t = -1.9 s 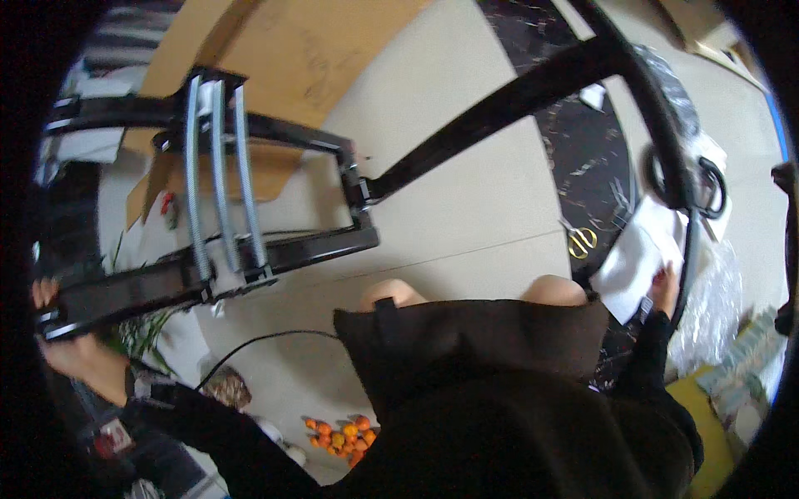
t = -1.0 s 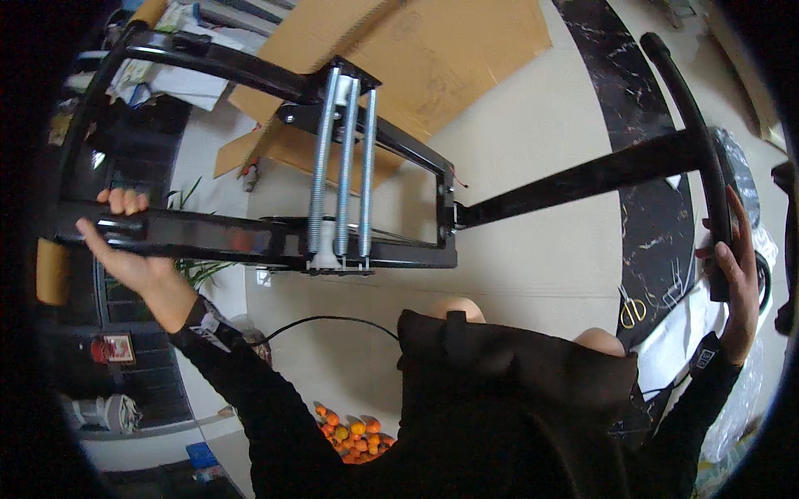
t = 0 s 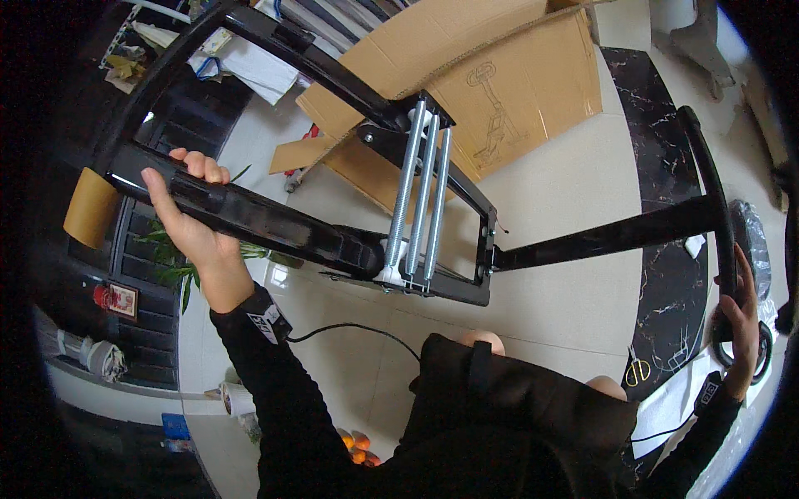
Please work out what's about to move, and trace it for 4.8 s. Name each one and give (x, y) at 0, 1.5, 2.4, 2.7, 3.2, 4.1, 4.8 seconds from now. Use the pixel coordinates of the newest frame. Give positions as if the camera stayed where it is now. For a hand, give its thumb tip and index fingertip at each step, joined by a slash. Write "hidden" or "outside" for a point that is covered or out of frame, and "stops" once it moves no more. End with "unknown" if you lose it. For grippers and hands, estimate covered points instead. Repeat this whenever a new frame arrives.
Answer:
black folding exercise machine frame with springs: (432, 203) (364, 284) (482, 270) (535, 261) (548, 255) (529, 242) (533, 242)
left hand: (145, 176)/(179, 156) (204, 323)/(221, 313) (392, 315)/(415, 311) (457, 312)/(458, 304) (452, 305)/(479, 315) (501, 278)/(505, 293) (541, 258)/(545, 263)
right hand: (722, 297)/(738, 247) (699, 231)/(679, 202) (638, 149)/(643, 129) (684, 154)/(693, 144) (711, 189)/(712, 145) (684, 235)/(702, 173) (709, 225)/(717, 170)

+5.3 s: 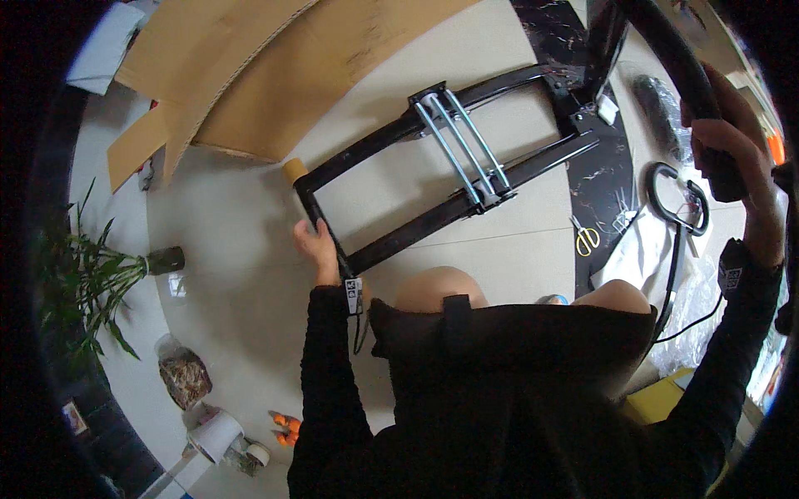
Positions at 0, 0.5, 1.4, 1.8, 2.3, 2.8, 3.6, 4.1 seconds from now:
black folding exercise machine frame with springs: (468, 145) (468, 144) (473, 144) (476, 144) (474, 142) (474, 142) (472, 142) (489, 140)
left hand: (324, 218)/(314, 219) (334, 231)/(338, 243) (337, 229)/(337, 242) (337, 229)/(337, 241) (336, 229)/(337, 241) (335, 228)/(337, 239) (337, 228)/(338, 242) (309, 234)/(315, 245)
right hand: (700, 122)/(688, 66) (709, 119)/(694, 64) (697, 134)/(681, 72) (705, 131)/(684, 71) (705, 131)/(688, 77) (703, 131)/(684, 79) (692, 124)/(671, 67) (702, 55)/(681, 38)

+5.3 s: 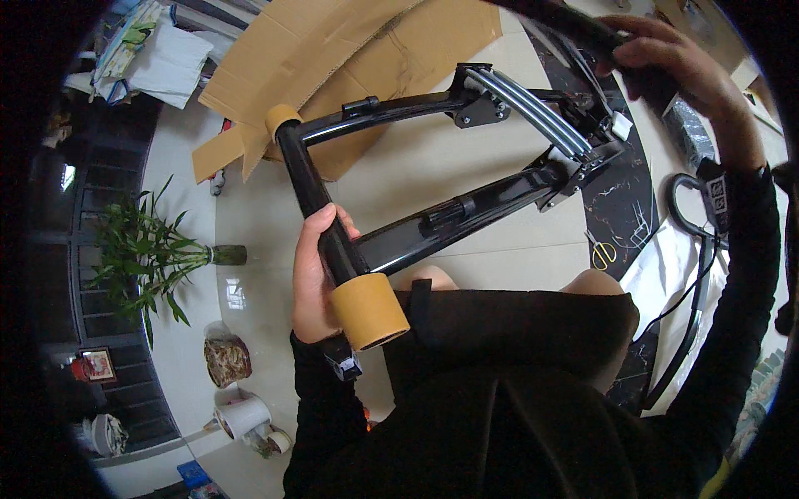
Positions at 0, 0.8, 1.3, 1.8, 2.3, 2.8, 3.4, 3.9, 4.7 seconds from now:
black folding exercise machine frame with springs: (518, 131) (521, 125) (536, 129) (527, 121) (508, 120) (504, 120) (536, 118) (546, 102) (580, 12)
left hand: (325, 205)/(343, 215) (313, 211)/(337, 213) (306, 205)/(325, 215) (313, 205)/(339, 215) (324, 210)/(348, 222) (323, 219)/(346, 227) (307, 225)/(329, 229) (294, 153)/(310, 127) outside
right hand: (622, 51)/(600, 21) (514, 142)/(506, 114) (530, 184)/(521, 161) (471, 195)/(461, 183) (479, 205)/(465, 181) (587, 141)/(572, 135) (634, 94)/(619, 93) (606, 172)/(581, 49) unknown

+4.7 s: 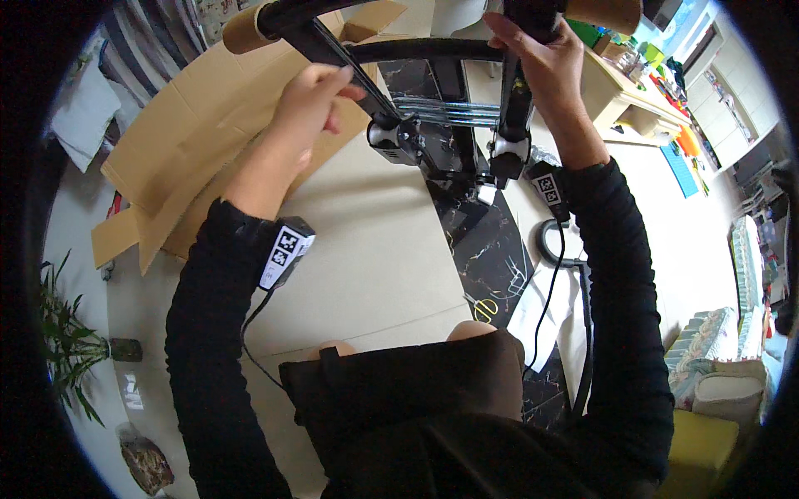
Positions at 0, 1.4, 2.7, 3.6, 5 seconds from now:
black folding exercise machine frame with springs: (452, 115) (503, 90) (509, 86) (512, 83) (503, 74)
left hand: (349, 68)/(348, 81) (349, 333)/(348, 336) (348, 332)/(350, 336) (347, 331)/(348, 335) (230, 247)/(231, 247)
right hand: (501, 6)/(510, 6) outside/(612, 12) outside/(614, 23) outside/(611, 15) outside

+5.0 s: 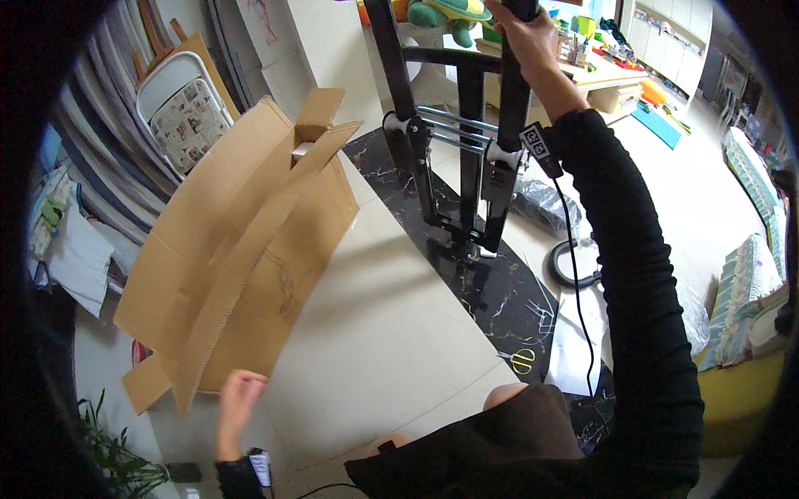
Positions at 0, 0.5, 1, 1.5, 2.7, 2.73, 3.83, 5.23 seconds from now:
black folding exercise machine frame with springs: (456, 133) (440, 135) (488, 149) (476, 161) (484, 160) (484, 161) (507, 177) (430, 221)
left hand: (258, 383)/(259, 382) (417, 122)/(386, 79) (428, 52)/(413, 49) (392, 59)/(390, 45) (290, 76)/(298, 77) (289, 76)/(299, 77) (285, 87)/(301, 88) (160, 23)/(154, 53)
right hand: outside/(507, 3) (433, 15)/(452, 16) (419, 67)/(428, 55) (454, 98)/(479, 83) (634, 225)/(629, 204) (634, 230)/(630, 208) (631, 298)/(626, 290) (533, 330)/(532, 333)

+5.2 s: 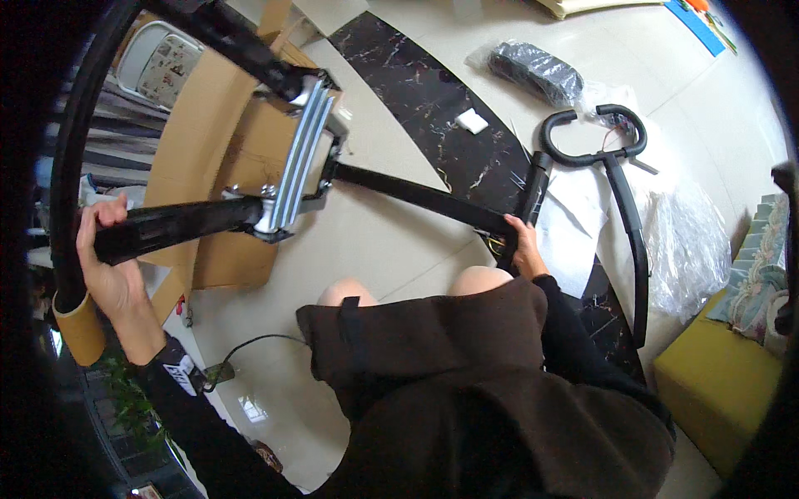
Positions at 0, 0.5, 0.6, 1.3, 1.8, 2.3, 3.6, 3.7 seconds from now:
black folding exercise machine frame with springs: (300, 160) (279, 172) (280, 173) (283, 177) (287, 180) stops
left hand: (85, 215)/(95, 220) (105, 207)/(110, 211) (114, 200)/(120, 205) (134, 200)/(144, 202) (136, 238)/(148, 233) (139, 238)/(149, 237) (141, 249)/(150, 245) (141, 251)/(150, 247)
right hand: (507, 214)/(511, 215) (461, 211)/(462, 216) (455, 219)/(460, 225) (454, 232)/(474, 245) (452, 236)/(470, 250) stops

